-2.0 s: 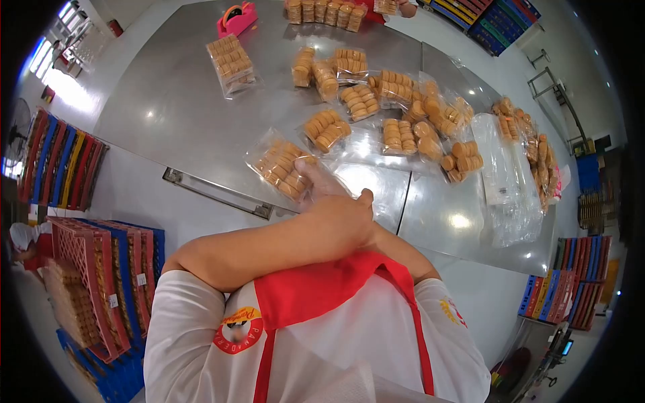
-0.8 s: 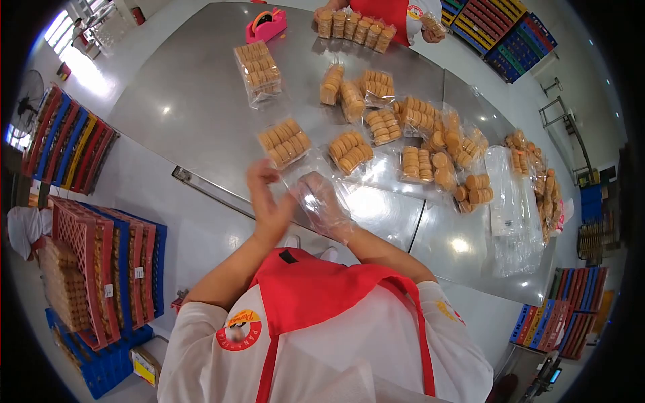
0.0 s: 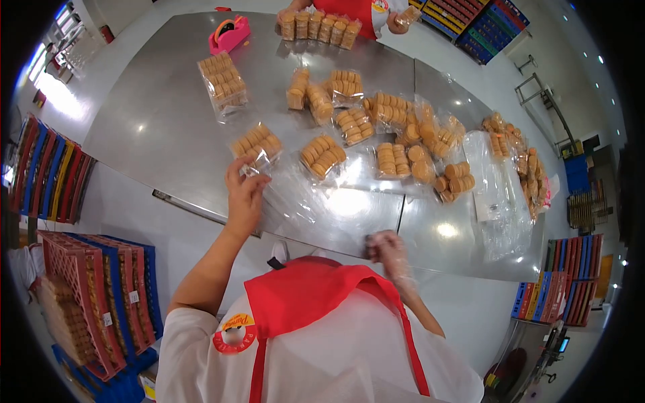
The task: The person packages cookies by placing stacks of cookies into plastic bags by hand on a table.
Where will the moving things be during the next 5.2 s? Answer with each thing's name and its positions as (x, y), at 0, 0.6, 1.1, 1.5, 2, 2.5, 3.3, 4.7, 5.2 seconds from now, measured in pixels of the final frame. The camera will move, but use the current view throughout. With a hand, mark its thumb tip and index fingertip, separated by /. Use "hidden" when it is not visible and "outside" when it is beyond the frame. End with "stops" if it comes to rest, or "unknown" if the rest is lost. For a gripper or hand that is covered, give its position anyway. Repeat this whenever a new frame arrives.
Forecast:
large clear plastic bag: (270, 169) (292, 176) (285, 157) stops
small pack of cookies: (256, 145) (290, 181) (286, 159) stops
small pack of cookies: (392, 160) (392, 160) (392, 160) (395, 157) (402, 187) (341, 241) (339, 248) (379, 248) (391, 258)
left hand: (258, 182)/(265, 175) (270, 192)/(268, 162) (285, 187)/(270, 160) (261, 185)/(257, 167) (316, 235)/(313, 200) (341, 210)/(340, 203) (343, 219)/(342, 220) (394, 224)/(392, 215) (406, 239)/(400, 222)
right hand: (376, 236)/(373, 241) (361, 238)/(360, 228) (303, 190)/(312, 166) (376, 176)/(379, 163) (454, 191)/(450, 188) (368, 214)/(361, 216) (360, 220)/(356, 224) (431, 213)/(422, 220) (457, 226)/(439, 222)

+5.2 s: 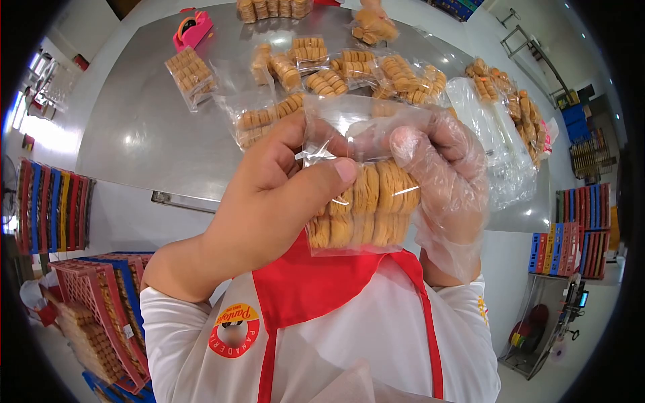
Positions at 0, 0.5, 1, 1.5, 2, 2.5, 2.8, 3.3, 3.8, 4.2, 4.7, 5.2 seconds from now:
large clear plastic bag: (251, 119) (251, 119) (251, 119) (251, 119) (251, 119) (251, 119) (251, 119) (251, 119) (253, 132) (250, 134) (247, 130) (250, 121)
small pack of cookies: (361, 204) (372, 148) (398, 92) (324, 158) (312, 214) (309, 216) (298, 214) (328, 119) (228, 79) (252, 106) (235, 109) (257, 133)
left hand: (348, 163)/(343, 149) (365, 235)/(276, 45) (366, 245)/outside (303, 143)/(287, 91) (290, 182)/(297, 181) (291, 209)/(299, 194) (296, 191)/(306, 189) (209, 101)/(212, 82) (205, 109)/(222, 73) (208, 122)/(225, 71) (261, 184)/(270, 153) (257, 204)/(263, 186)
right hand: (405, 134)/(384, 137) (474, 50)/(444, 55) unknown

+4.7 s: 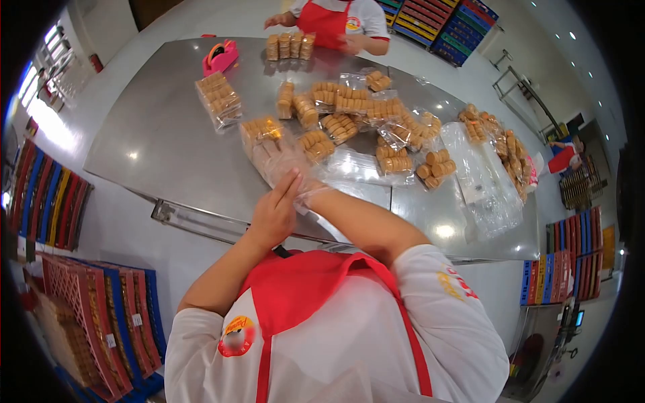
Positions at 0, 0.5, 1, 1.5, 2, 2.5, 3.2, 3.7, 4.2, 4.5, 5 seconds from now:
small pack of cookies: (264, 136) (279, 161) stops
small pack of cookies: (394, 158) (394, 158) (395, 155) (385, 169) (373, 144) (374, 155) (346, 223) (342, 230) (338, 243) stops
left hand: (287, 202)/(302, 175) (276, 223)/(284, 207) (276, 204)/(279, 193) (350, 195)/(372, 173) (358, 175)/(352, 128) (378, 184)/(353, 127) (336, 189)/(335, 190) (330, 200)/(327, 203) (321, 219)/(327, 218) (320, 224)/(328, 222) (328, 234)/(335, 225)
right hand: (269, 170)/(259, 149) (362, 204)/(363, 192) (389, 162)/(407, 151) (421, 163)/(382, 153) (375, 179)/(378, 144) (405, 162)/(405, 124) (362, 181)/(356, 185) (354, 194)/(352, 201) (351, 217)/(347, 216) (360, 224)/(346, 223) (360, 230)/(347, 225)

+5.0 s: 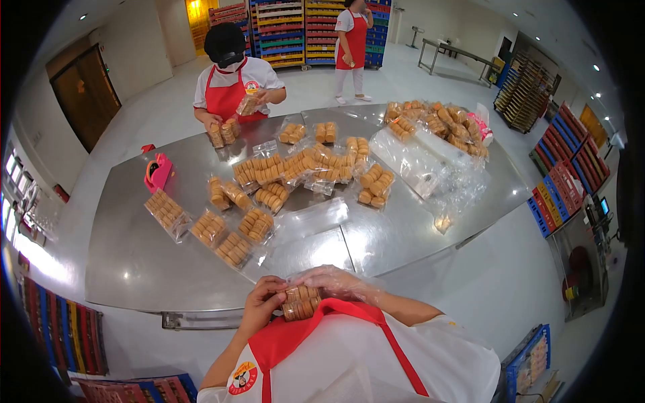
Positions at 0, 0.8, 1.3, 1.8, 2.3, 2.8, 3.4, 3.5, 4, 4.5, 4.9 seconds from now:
large clear plastic bag: (226, 244) (226, 244) (224, 247) (231, 246) (239, 247) (249, 252) (247, 256) (233, 251) (273, 253) (299, 251) (299, 253)
small pack of cookies: (209, 228) (209, 228) (209, 228) (209, 228) (218, 235) (227, 243) (226, 249) (221, 249) hidden hidden hidden
small pack of cookies: (233, 250) (233, 250) (233, 250) (233, 250) (246, 248) (258, 255) (249, 258) (242, 248) hidden hidden hidden
small pack of cookies: (301, 301) (296, 288) (276, 285) (281, 268) (293, 260) (275, 253) (261, 258) hidden hidden hidden hidden
left hand: (284, 297)/(286, 288) (277, 273)/(274, 272) (257, 276)/(256, 263) (258, 273)/(265, 246) (275, 271)/(278, 242) (296, 276)/(296, 248) (297, 280)/(295, 258) (274, 265)/(275, 239) (215, 197)/(224, 181) (271, 224)/(285, 218) (268, 226)/(274, 203)
right hand: (307, 283)/(296, 284) (290, 280)/(283, 269) (278, 279)/(264, 275) (278, 262)/(267, 255) (290, 252)/(279, 247) (287, 262)/(279, 253) (271, 265)/(273, 253) (264, 261)/(257, 251) (252, 220)/(265, 212) (283, 221)/(284, 228) (292, 246)/(293, 240)

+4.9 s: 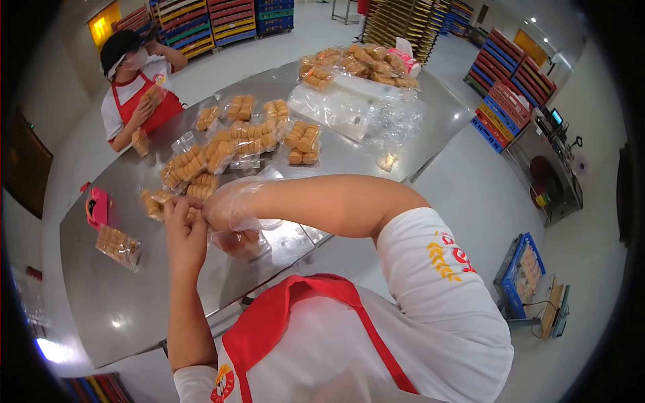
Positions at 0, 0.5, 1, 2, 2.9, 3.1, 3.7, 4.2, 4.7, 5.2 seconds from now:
large clear plastic bag: (240, 238) (238, 238) (238, 238) (240, 234) (241, 241) (238, 244) (235, 246) (238, 245) (234, 248) (226, 240)
left hand: (197, 223)/(195, 196) (203, 229)/(205, 191) (189, 226)/(189, 194) (211, 232)/(211, 221) (215, 231)/(217, 225) (215, 241)/(213, 237) (228, 257)/(225, 247) (224, 246)/(226, 240) (220, 243)/(221, 241) (212, 235)/(203, 233)
right hand: (229, 234)/(229, 227) (226, 248)/(213, 247) (232, 233)/(238, 227) (257, 229)/(251, 219) (244, 213)/(241, 214) (242, 223)/(234, 216) (247, 239)/(238, 213) (256, 235)/(251, 234) (235, 235)/(231, 221) (228, 226)/(227, 221)

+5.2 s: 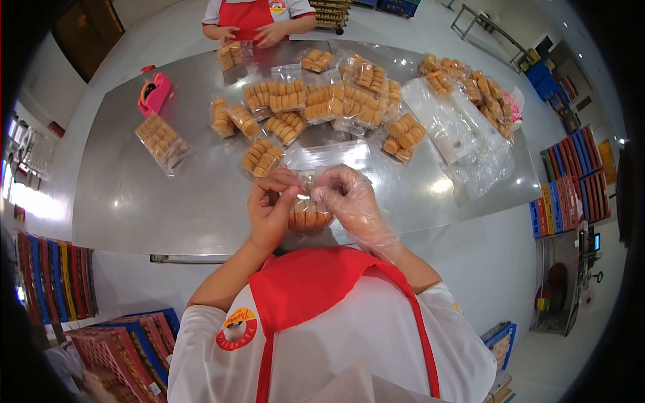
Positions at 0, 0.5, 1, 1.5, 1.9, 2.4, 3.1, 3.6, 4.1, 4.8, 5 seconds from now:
large clear plastic bag: (308, 204) (308, 202) (312, 205) (316, 204) (323, 201) (337, 208) (337, 214) (226, 238) (115, 176) (140, 162) (140, 162)
left hand: (296, 191)/(287, 183) (290, 189)/(289, 186) (294, 193)/(289, 192) (297, 175)/(304, 167) (314, 176)/(315, 172) (326, 197)/(324, 171) (311, 199)/(314, 190) (200, 248)/(222, 233) (110, 180)/(100, 175) (233, 173)/(230, 158) (329, 179)/(332, 162)
right hand: (319, 191)/(318, 184) (321, 186)/(322, 186) (325, 180)/(325, 179) (337, 197)/(351, 178) (341, 210)/(347, 205) (360, 190)/(353, 182) (358, 208)/(357, 212) (228, 283)/(212, 280) (294, 234)/(295, 229) (345, 341)/(346, 343) (389, 303)/(388, 306)

